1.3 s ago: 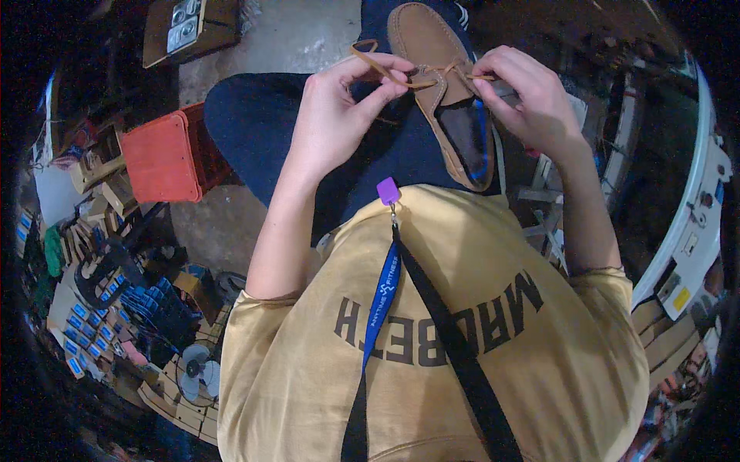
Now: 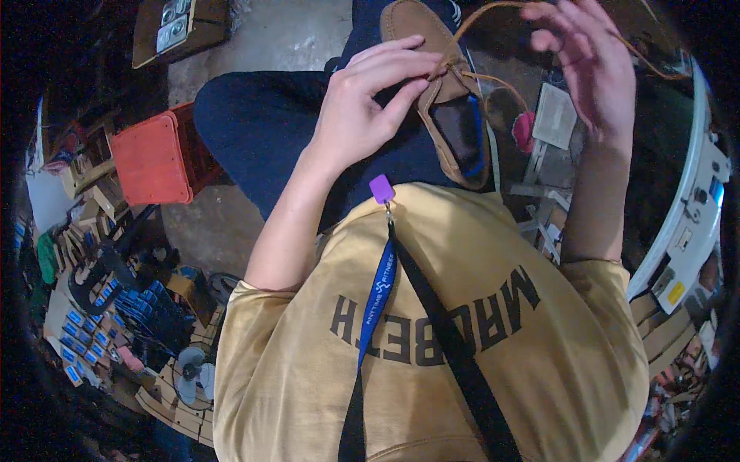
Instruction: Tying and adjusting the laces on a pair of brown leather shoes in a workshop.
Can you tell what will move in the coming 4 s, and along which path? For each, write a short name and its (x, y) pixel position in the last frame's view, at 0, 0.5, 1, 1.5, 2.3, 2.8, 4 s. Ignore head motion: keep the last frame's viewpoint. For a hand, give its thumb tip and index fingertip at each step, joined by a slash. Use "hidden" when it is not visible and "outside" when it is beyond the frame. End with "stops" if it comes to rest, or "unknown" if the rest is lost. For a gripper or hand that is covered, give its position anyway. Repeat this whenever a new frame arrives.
brown leather shoelace: (460, 60) (453, 71) (457, 69) (457, 67) (455, 72) (451, 76) (462, 63)
left hand: (421, 83)/(435, 69) (419, 83)/(421, 69) (425, 86)/(418, 67) (422, 94)/(437, 75) (431, 77)/(414, 65) (420, 87)/(423, 63) (426, 78)/(428, 55)
right hand: (563, 11)/outside (483, 78)/(468, 48) (476, 81)/(475, 22) (498, 106)/(484, 53) (465, 92)/(471, 73) (467, 96)/(477, 72) (492, 40)/(483, 29)

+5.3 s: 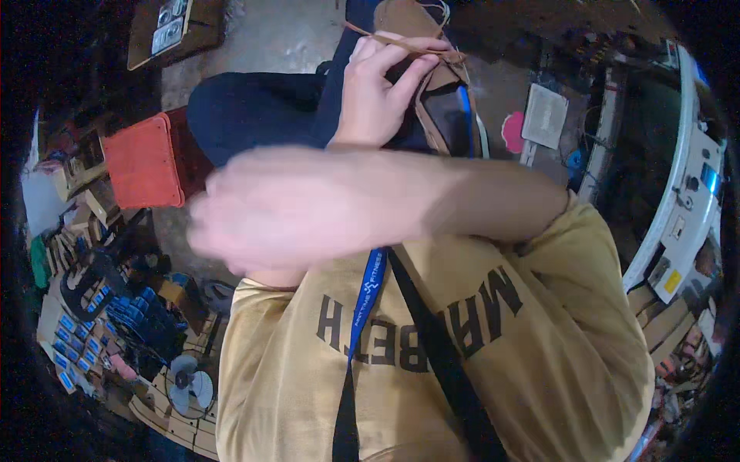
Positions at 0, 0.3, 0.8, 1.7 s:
left hand: (433, 62)/(434, 48) (439, 64)/(414, 49) (429, 75)/(422, 61) (410, 38)/(403, 31)
right hand: (261, 261)/(248, 234) (499, 64)/(482, 45) (441, 69)/(444, 62) (458, 25)/(454, 29)

